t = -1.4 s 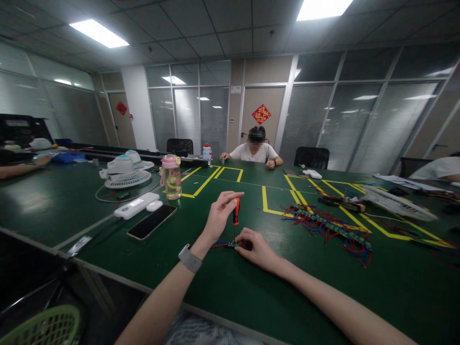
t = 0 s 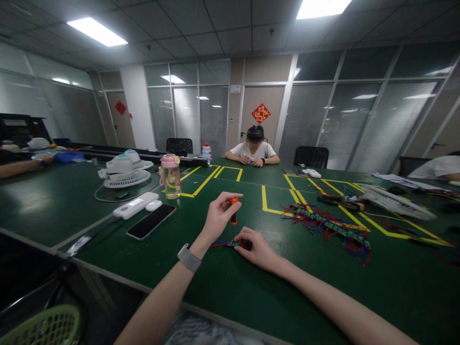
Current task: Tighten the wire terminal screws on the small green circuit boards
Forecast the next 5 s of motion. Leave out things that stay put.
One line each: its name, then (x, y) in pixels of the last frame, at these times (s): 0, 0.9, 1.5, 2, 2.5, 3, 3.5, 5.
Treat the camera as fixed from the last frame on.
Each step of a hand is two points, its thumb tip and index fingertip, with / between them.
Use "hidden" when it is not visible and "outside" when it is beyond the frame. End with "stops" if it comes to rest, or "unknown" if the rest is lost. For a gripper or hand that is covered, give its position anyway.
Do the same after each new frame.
orange and black screwdriver: (234, 214) (236, 215) (231, 203) (227, 202) (229, 202) stops
small green circuit board with red and blue wires: (232, 244) (232, 243) (224, 234) stops
left hand: (240, 203)/(242, 196) (244, 207)/(248, 198) (238, 193)/(240, 190) (228, 189)/(234, 186) (232, 191)/(236, 183) (236, 194)/(238, 186) (238, 195)/(239, 189) (234, 200)/(236, 188)
right hand: (238, 248)/(234, 245) (237, 247)/(234, 245) (228, 236)/(225, 235) stops

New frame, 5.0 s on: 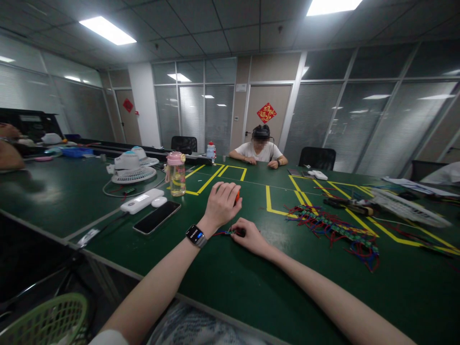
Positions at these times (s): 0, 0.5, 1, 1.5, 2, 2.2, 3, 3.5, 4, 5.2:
left hand: (239, 199)/(241, 188) (239, 199)/(243, 189) (237, 194)/(246, 187) (231, 189)/(239, 185) (236, 190)/(240, 185) (236, 192)/(238, 189) (237, 195)/(240, 187) (238, 196)/(239, 188) (238, 195)/(239, 188) (235, 193)/(240, 183)

